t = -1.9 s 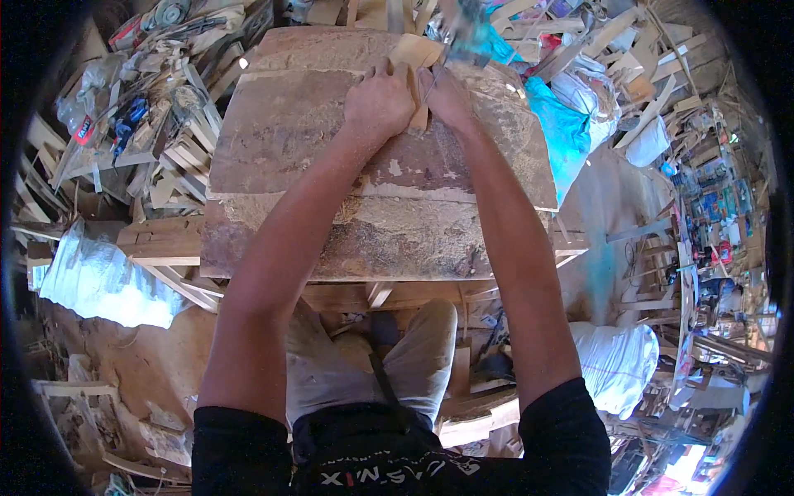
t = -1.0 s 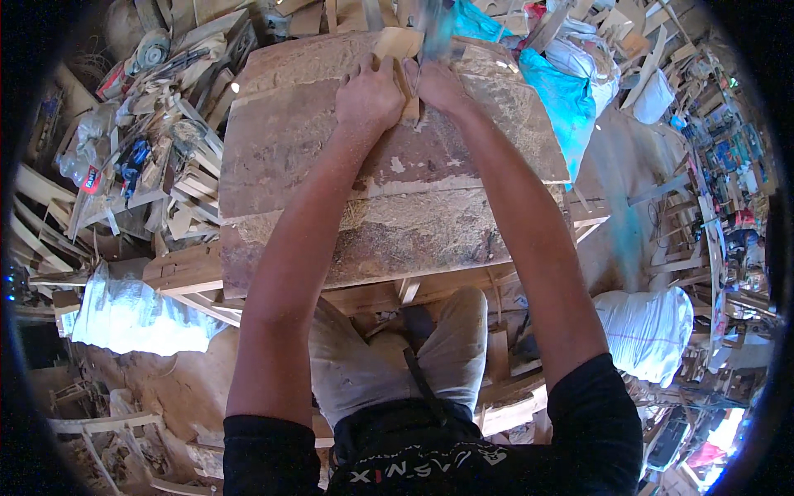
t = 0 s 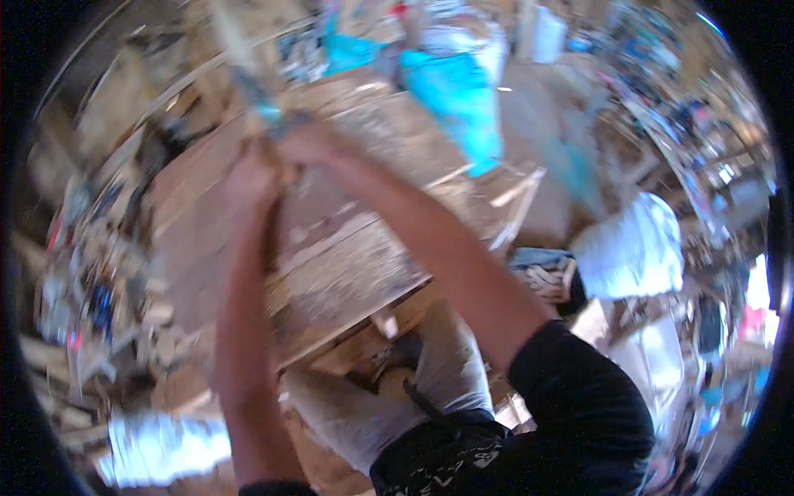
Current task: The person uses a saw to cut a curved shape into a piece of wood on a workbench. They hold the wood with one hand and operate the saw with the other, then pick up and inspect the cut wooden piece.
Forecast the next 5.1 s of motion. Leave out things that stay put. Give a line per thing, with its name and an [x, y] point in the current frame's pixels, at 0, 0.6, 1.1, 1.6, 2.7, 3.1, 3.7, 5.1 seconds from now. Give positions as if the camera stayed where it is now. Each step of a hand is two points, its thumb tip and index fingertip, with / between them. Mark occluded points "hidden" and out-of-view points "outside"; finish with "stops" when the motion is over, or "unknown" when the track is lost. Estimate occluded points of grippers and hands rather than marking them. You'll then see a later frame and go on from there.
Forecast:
curved light wooden board: [270, 143] [278, 140] [285, 130] [287, 127] [276, 140] [262, 148] [268, 152] [273, 144]
left hand: [271, 151]/[261, 143] [265, 150]/[259, 132] [278, 138]/[270, 126] [278, 141]/[271, 122] [267, 144]/[262, 131] [260, 152]/[252, 148] [263, 159]/[255, 152] [264, 140]/[259, 125]
right hand: [267, 141]/[276, 130] [273, 138]/[272, 118] [284, 118]/[297, 111] [283, 117]/[298, 108] [277, 130]/[283, 121] [262, 134]/[265, 121] [260, 136]/[268, 130] [270, 134]/[280, 113]

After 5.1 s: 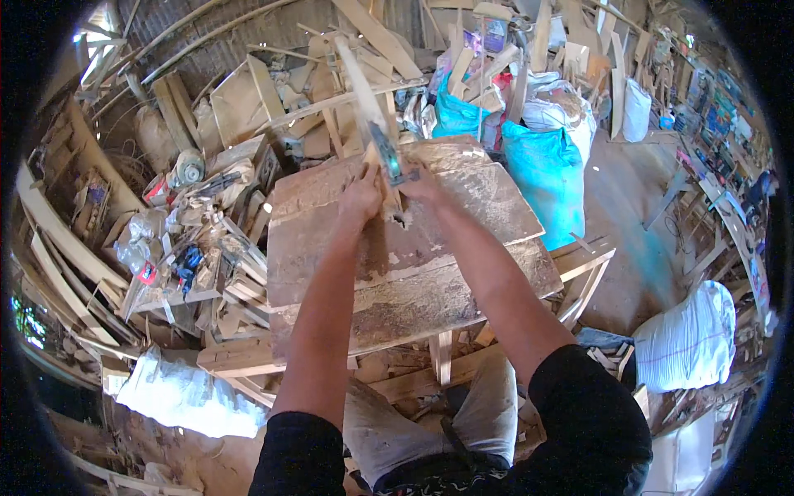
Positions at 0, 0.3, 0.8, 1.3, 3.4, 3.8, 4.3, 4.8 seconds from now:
curved light wooden board: [383, 184] [381, 186] [337, 221] [322, 282] [430, 278] [425, 265] [426, 260] [430, 256]
thin wood offcut strip: hidden [416, 197] [527, 160] [535, 369] hidden hidden hidden hidden
left hand: [378, 178]/[374, 164] [374, 188]/[372, 173] [332, 244]/[328, 221] [298, 273]/[328, 248] [388, 202]/[375, 183] [384, 193]/[373, 177] stops
right hand: [382, 174]/[393, 159] [399, 177]/[403, 170] [540, 168]/[543, 169] [532, 381]/[533, 384] [423, 356]/[425, 282] [412, 339]/[419, 263] [412, 333]/[415, 258] [420, 331]/[417, 256]

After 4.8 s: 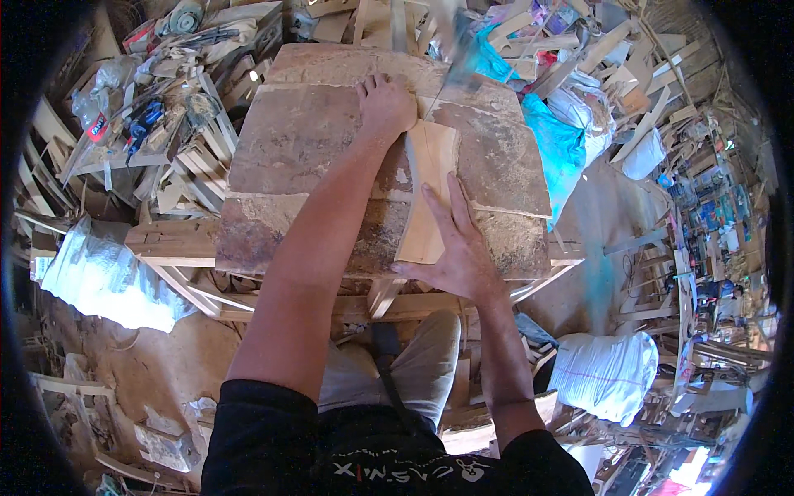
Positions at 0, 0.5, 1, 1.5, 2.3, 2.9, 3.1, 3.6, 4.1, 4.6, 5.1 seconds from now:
curved light wooden board: [431, 188] [430, 186] [430, 185] [431, 183] [430, 179] [429, 177] [429, 177] [428, 174] [427, 171] stops

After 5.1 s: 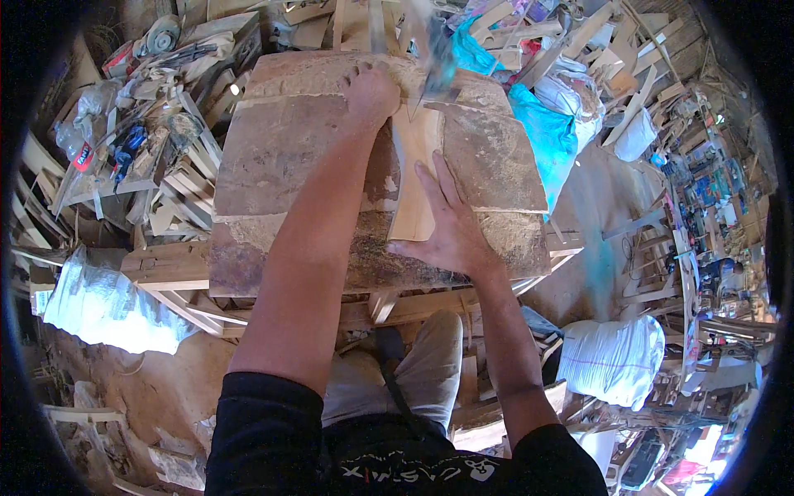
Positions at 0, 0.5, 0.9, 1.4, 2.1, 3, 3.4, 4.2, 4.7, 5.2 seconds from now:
curved light wooden board: [414, 170] [414, 166] [413, 164] [414, 162] [412, 161] [409, 159] [406, 158] [405, 155] [406, 148] [407, 156]
left hand: [387, 86]/[379, 73] [387, 85]/[378, 73] [389, 82]/[379, 68] [391, 78]/[379, 68] [392, 75]/[380, 64] [390, 77]/[380, 66] [390, 75]/[380, 64] [389, 73]/[380, 63] [406, 82]/[406, 77] [407, 84]/[411, 77]

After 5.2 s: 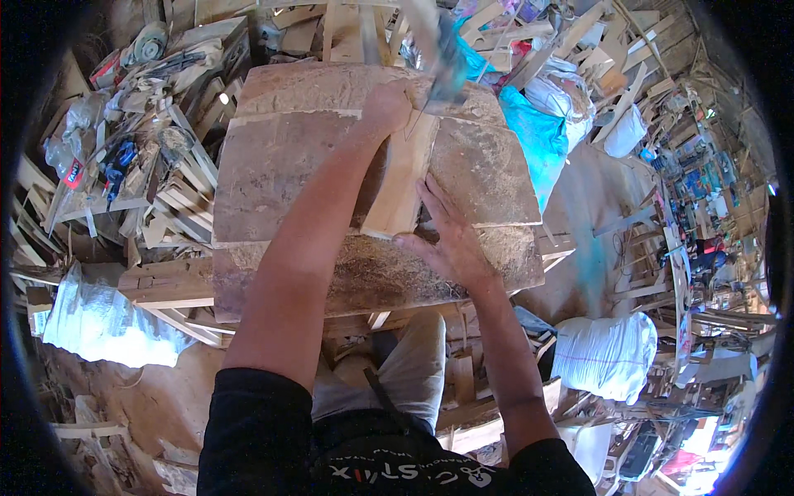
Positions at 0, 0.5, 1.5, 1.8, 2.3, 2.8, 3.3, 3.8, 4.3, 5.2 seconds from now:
curved light wooden board: [403, 171] [404, 169] [397, 165] [400, 163] [395, 161] [396, 159] [395, 154] [396, 152] [401, 146] [397, 154]
left hand: [402, 95]/[406, 87] [404, 95]/[408, 88] [400, 93]/[402, 88] [406, 95]/[411, 88] [405, 96]/[406, 90] [415, 96]/[420, 92] [424, 90]/[422, 87] [424, 90]/[426, 87] [418, 97]/[419, 91] [415, 88]/[398, 86]
right hand: [400, 240]/[423, 182] [396, 237]/[423, 179] [385, 230]/[418, 173] [387, 226]/[422, 172] [377, 223]/[415, 171] [375, 218]/[413, 169] [374, 213]/[409, 167] [371, 211]/[408, 164] [377, 206]/[414, 163] [408, 215]/[417, 171]

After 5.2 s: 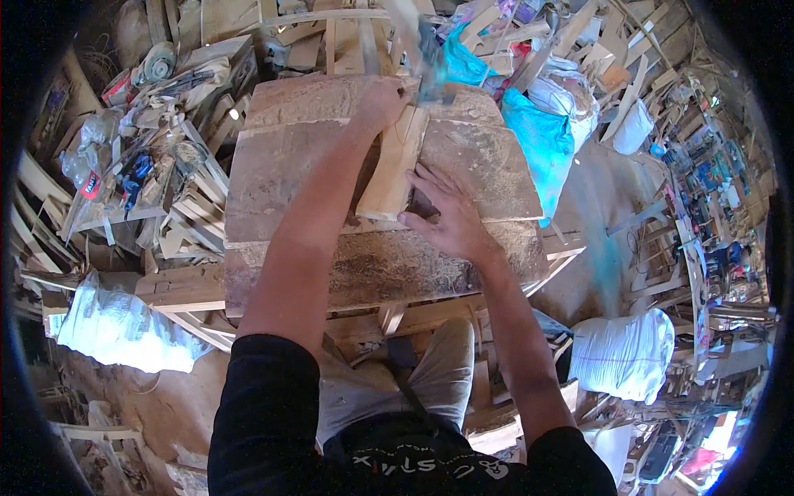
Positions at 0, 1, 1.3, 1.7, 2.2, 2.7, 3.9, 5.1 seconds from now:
curved light wooden board: [396, 159] [394, 155] [400, 154] [399, 152] [397, 152] [401, 149] [398, 140] [392, 152]
left hand: [411, 95]/[395, 94] [380, 92]/[375, 89] [385, 94]/[375, 93] [380, 91]/[376, 92] [378, 89]/[375, 90] [379, 89]/[377, 90] [380, 84]/[378, 85] [373, 112]/[364, 108]
right hand: [406, 215]/[413, 172] [421, 167]/[417, 151] [426, 162]/[423, 149] [424, 159]/[421, 145] [418, 162]/[417, 146] [421, 160]/[421, 142] [420, 152]/[420, 136] [414, 144]/[410, 134]

